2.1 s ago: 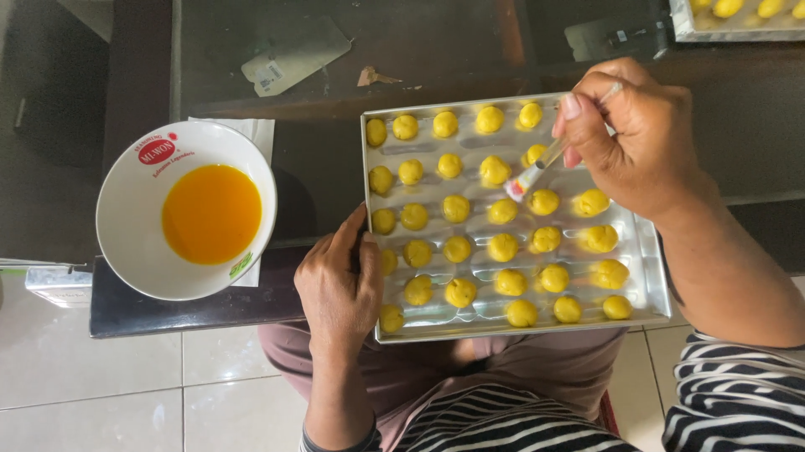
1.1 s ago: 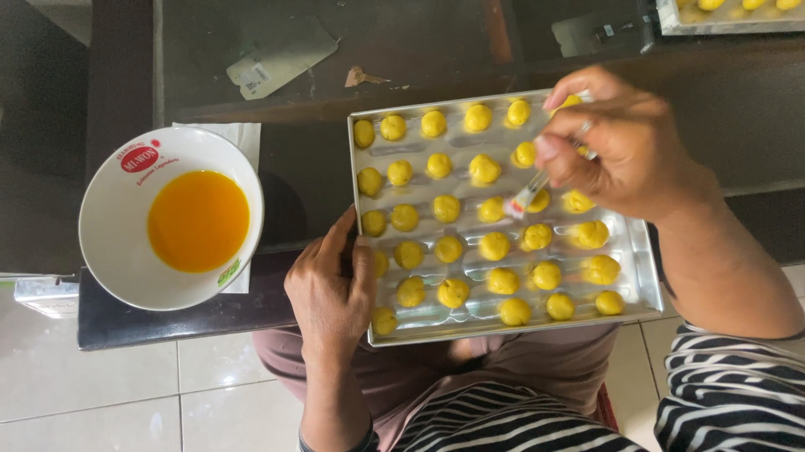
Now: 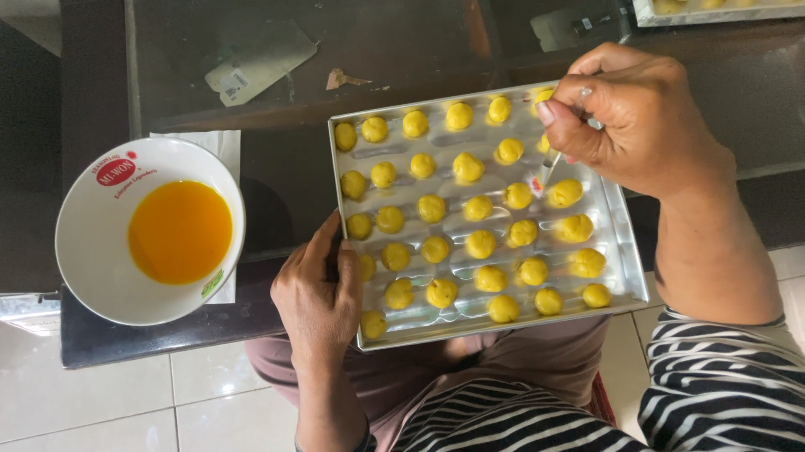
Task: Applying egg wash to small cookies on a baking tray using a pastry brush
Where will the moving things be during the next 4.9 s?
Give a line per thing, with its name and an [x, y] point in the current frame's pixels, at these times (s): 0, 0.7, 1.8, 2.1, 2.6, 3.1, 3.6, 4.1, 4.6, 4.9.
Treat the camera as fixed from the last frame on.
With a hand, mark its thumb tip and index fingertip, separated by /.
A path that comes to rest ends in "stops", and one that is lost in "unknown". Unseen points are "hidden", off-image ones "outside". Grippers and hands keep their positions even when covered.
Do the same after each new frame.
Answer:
small pastry brush with clear handle: [560, 142] [593, 132] [604, 116] [609, 121] [601, 181] [662, 210] [691, 228] [684, 234] [618, 219] [616, 237]
right hand: [546, 103]/[557, 112] [579, 88]/[585, 108] [589, 55]/[633, 107] [593, 63]/[630, 107] [576, 152]/[600, 168] [664, 201]/[669, 208] [719, 213]/[681, 224] [718, 221]/[677, 224] [641, 213]/[612, 209] [635, 230]/[604, 230]

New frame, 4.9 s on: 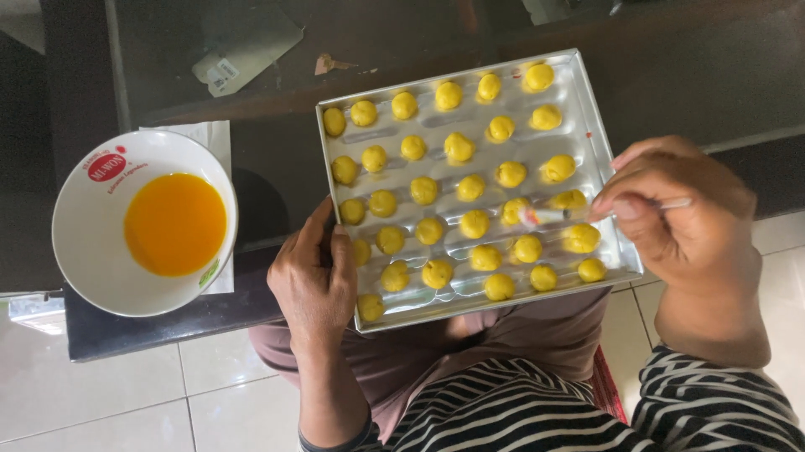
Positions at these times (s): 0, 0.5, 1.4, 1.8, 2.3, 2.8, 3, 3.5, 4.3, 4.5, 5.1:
small pastry brush with clear handle: [606, 210] [528, 232] [524, 235] [494, 235] [438, 233] [450, 244] [447, 241] [420, 271] [446, 289] [442, 281] [430, 322]
right hand: [624, 201]/[595, 203] [535, 252]/[522, 229] [534, 246]/[518, 235] [505, 245]/[490, 240] [443, 251]/[426, 235] [456, 253]/[446, 247] [457, 247]/[443, 243] [420, 285]/[399, 274] [453, 302]/[438, 295] [454, 306]/[437, 289] [445, 342]/[424, 329]

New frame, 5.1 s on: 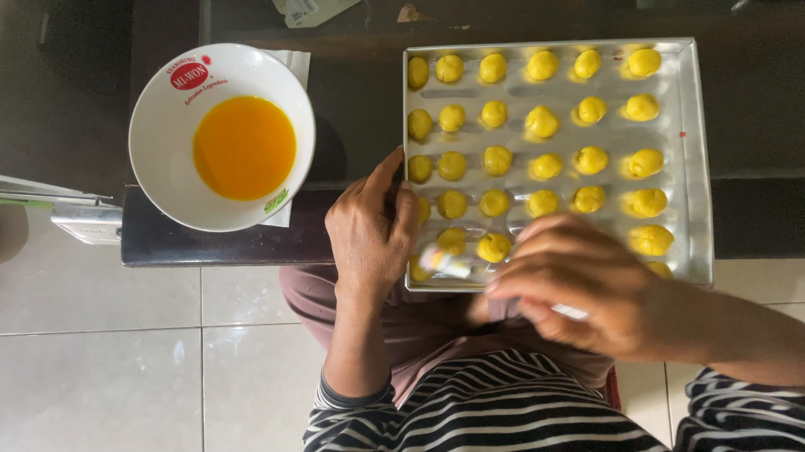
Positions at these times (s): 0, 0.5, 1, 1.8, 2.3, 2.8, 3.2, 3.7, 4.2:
small pastry brush with clear handle: [506, 286] [584, 285] [591, 278] [642, 284] [664, 288] [651, 308] [708, 294] [733, 309] [724, 302]
right hand: [522, 308]/[496, 293] [605, 297]/[574, 289] [619, 298]/[580, 284] [672, 300]/[634, 291] [693, 291]/[655, 290] [675, 326]/[644, 317] [750, 294]/[685, 298] [786, 321]/[720, 312] [759, 305]/[704, 302]

